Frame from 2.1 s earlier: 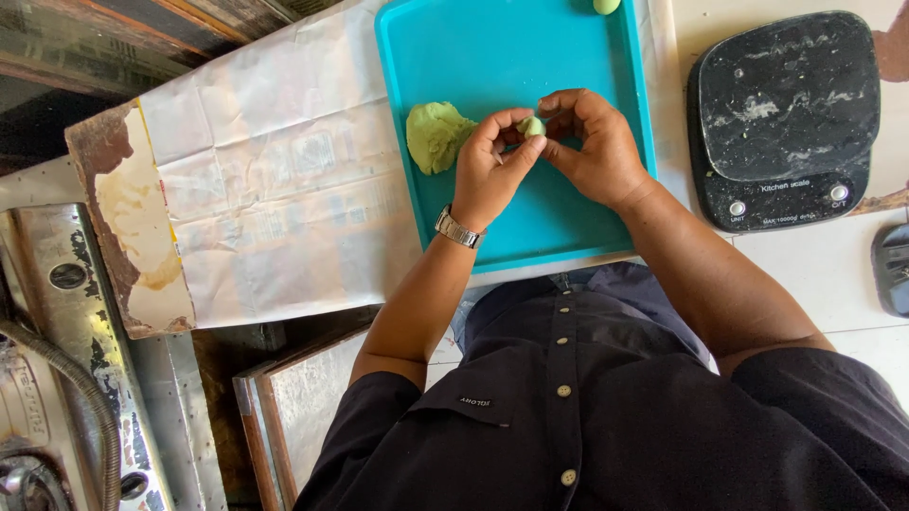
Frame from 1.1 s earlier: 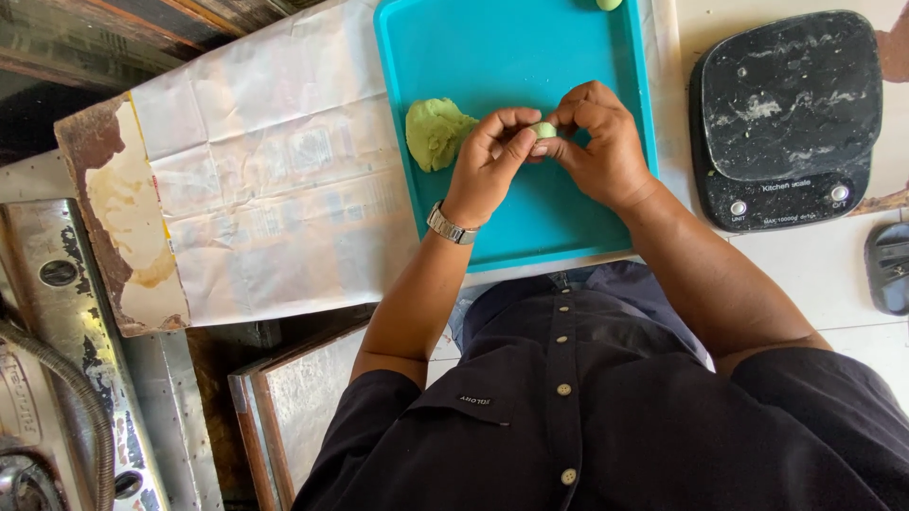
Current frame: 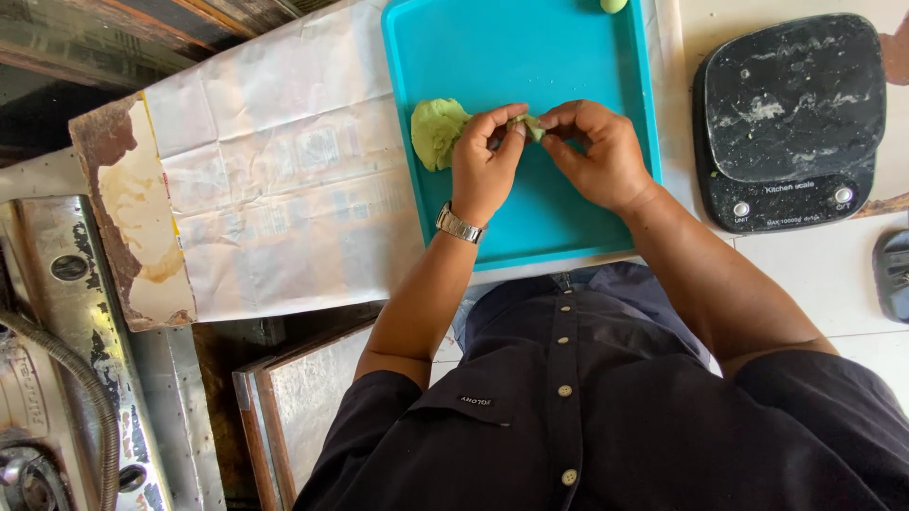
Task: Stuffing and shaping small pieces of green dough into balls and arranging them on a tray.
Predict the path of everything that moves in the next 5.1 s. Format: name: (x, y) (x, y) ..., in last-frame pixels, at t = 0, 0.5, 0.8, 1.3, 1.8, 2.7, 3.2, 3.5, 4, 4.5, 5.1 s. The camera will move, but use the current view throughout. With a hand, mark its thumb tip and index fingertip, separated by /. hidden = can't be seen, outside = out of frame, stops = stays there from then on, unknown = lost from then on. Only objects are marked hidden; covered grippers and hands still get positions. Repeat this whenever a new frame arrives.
small green dough ball: (528, 126) (541, 129) (537, 137) (549, 139) (543, 129) (539, 132) (538, 146) (544, 142) (542, 122) (562, 118) hidden
left hand: (515, 122)/(521, 106) (538, 134)/(537, 110) (523, 127)/(535, 132) (536, 137)/(548, 119) (539, 137)/(542, 118) (543, 139)/(541, 123) (519, 124)/(547, 146) (534, 136)/(542, 112) (528, 126)/(528, 120) (449, 185)/(461, 91) (519, 187)/(508, 126)
right hand: (547, 137)/(549, 128) (538, 146)/(544, 105) (536, 153)/(533, 110) (532, 157)/(551, 129) (545, 137)/(551, 118) (537, 146)/(543, 106) (532, 163)/(532, 119) (530, 161)/(540, 115) (544, 132)/(553, 114) (570, 126)/(579, 104) (491, 322)/(502, 206)

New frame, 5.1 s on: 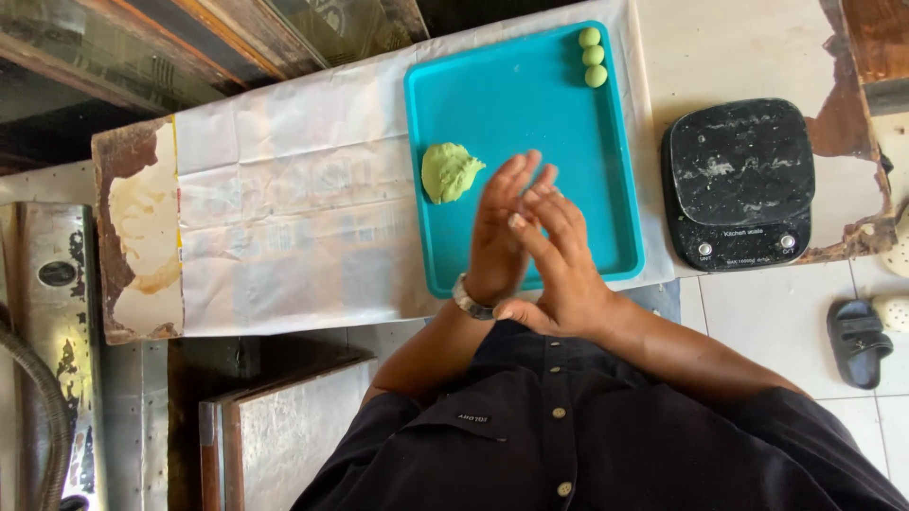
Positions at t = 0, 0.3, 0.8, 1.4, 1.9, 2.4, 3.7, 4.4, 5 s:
left hand: (522, 208)/(514, 159) (451, 224)/(503, 156) (492, 217)/(553, 180) (465, 195)/(542, 155) (464, 193)/(549, 161) (489, 255)/(493, 145) (458, 167)/(541, 141) (489, 148)/(576, 141) (484, 171)/(555, 151)
right hand: (494, 320)/(511, 215) (485, 375)/(458, 246) (512, 287)/(530, 157) (500, 269)/(513, 161) (497, 257)/(510, 151) (507, 308)/(491, 199) (485, 287)/(469, 194) (638, 126)/(635, 45) (468, 334)/(432, 239)

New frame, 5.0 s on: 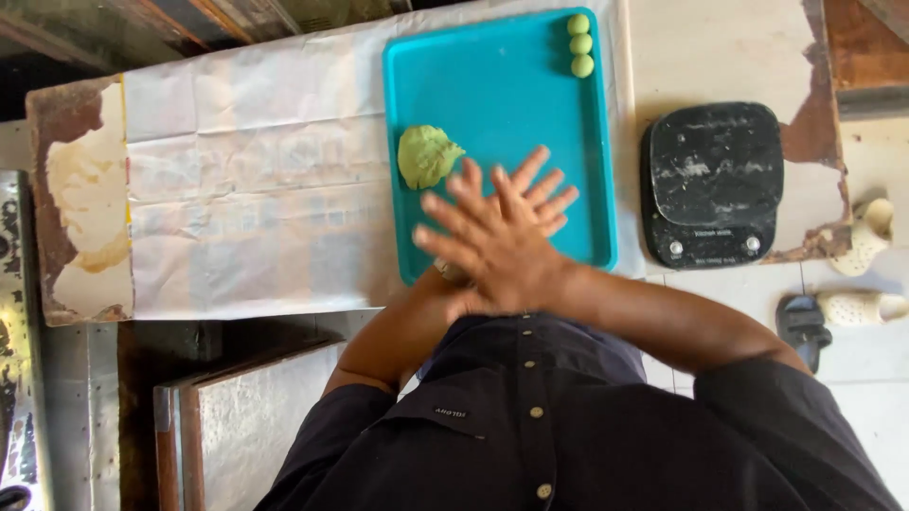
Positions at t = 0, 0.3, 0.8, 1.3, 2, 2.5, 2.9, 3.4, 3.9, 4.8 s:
small green dough ball: (527, 175) (525, 171) (521, 166) (550, 50) (559, 35) (561, 32) stops
left hand: (471, 160)/(545, 144) (486, 155)/(551, 144) (519, 176)/(534, 142) (551, 64)/(552, 38) (559, 54)/(560, 24) (553, 45)/(561, 15) (558, 49)/(552, 6) (462, 188)/(443, 108) (456, 175)/(448, 94) (457, 168)/(452, 111)
right hand: (447, 328)/(413, 229) (445, 257)/(427, 176) (573, 229)/(601, 155) (525, 259)/(550, 190) (519, 259)/(539, 192) (517, 259)/(531, 199) (518, 256)/(530, 200) (477, 223)/(489, 194) (442, 170)/(447, 127) (444, 151)/(445, 136)

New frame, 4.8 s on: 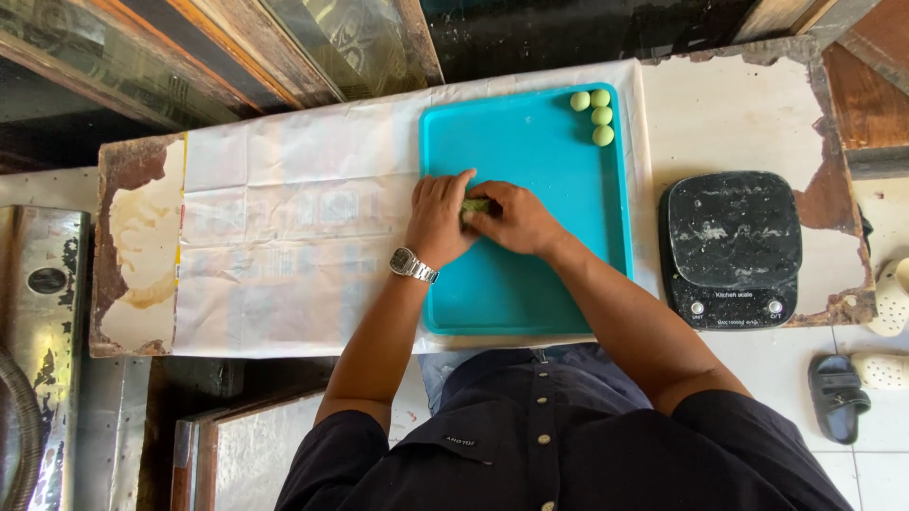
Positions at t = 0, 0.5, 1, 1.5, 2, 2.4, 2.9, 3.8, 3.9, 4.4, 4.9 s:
small green dough piece: (479, 206) (479, 207) (497, 185) (498, 193) (556, 163) (744, 228) (572, 201) (543, 198) (545, 196) (539, 194) (536, 194)
left hand: (476, 224)/(473, 174) (489, 224)/(467, 163) (486, 215)/(471, 201) (480, 221)/(475, 181) (478, 221)/(476, 185) (478, 217)/(477, 186) (562, 222)/(556, 178) (535, 188)/(537, 180) (537, 188)/(539, 179) (539, 193)/(535, 191) (536, 197)/(533, 190)
right hand: (466, 211)/(467, 197) (487, 214)/(482, 178) (486, 194)/(489, 184) (495, 207)/(494, 181) (550, 172)/(552, 148) (774, 217)/(747, 222) (583, 196)/(583, 183) (553, 198)/(554, 188) (549, 201)/(553, 187) (538, 206)/(549, 190) (548, 194)/(552, 191)

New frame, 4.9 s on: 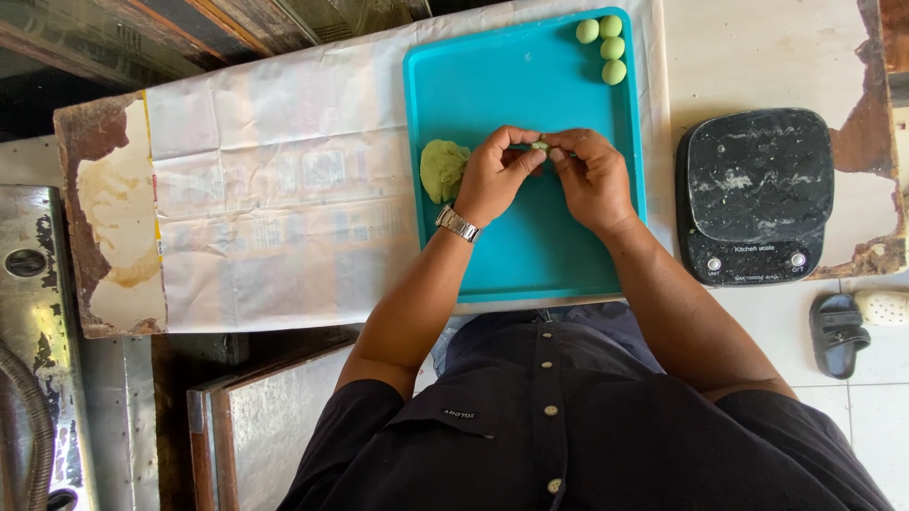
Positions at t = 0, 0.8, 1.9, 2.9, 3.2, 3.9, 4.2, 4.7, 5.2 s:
small green dough piece: (540, 146) (542, 149) (547, 161) (546, 160) (545, 160) (544, 163) (543, 172) (541, 162) (546, 164)
left hand: (540, 150)/(536, 142) (536, 142)/(538, 139) (545, 149)/(552, 148) (535, 147)/(542, 125) (537, 150)/(541, 122) (540, 151)/(545, 119) (547, 157)/(551, 125) (533, 144)/(545, 120) (543, 154)/(542, 117)
right hand: (554, 145)/(558, 142) (554, 151)/(557, 144) (534, 168)/(548, 149) (532, 168)/(540, 143) (531, 169)/(539, 141) (532, 167)/(535, 143) (522, 182)/(542, 153) (539, 169)/(539, 144) (528, 171)/(538, 138)

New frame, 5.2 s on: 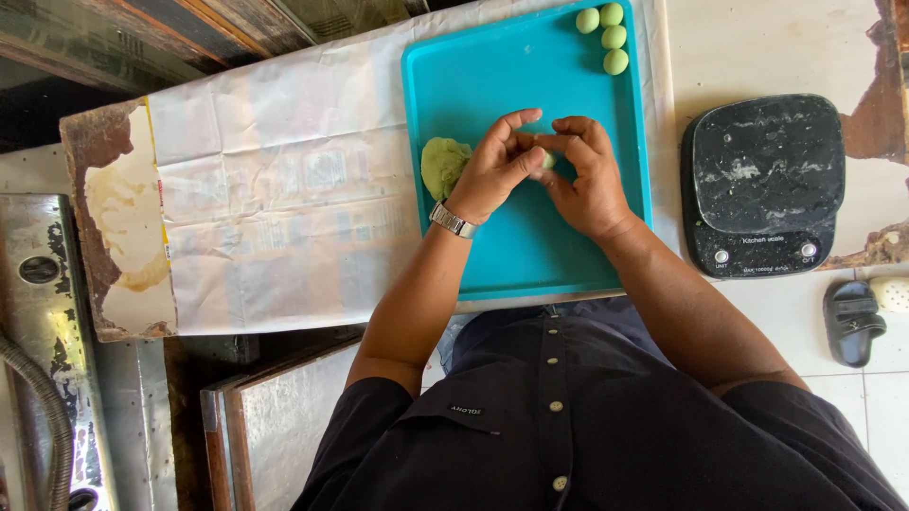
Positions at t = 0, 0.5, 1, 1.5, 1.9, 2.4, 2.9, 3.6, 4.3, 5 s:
left hand: (543, 150)/(541, 112) (540, 150)/(543, 116) (539, 148)/(536, 128) (547, 152)/(553, 158) (552, 156)/(542, 180) (548, 154)/(548, 151) (542, 144)/(545, 132) (537, 142)/(537, 124) stops
right hand: (528, 167)/(537, 134) (535, 161)/(546, 131) (537, 164)/(543, 139) (537, 159)/(545, 140) (537, 165)/(539, 152) (531, 165)/(539, 131) (534, 161)/(543, 139) (538, 156)/(542, 132) (527, 167)/(545, 125) (525, 165)/(545, 117)

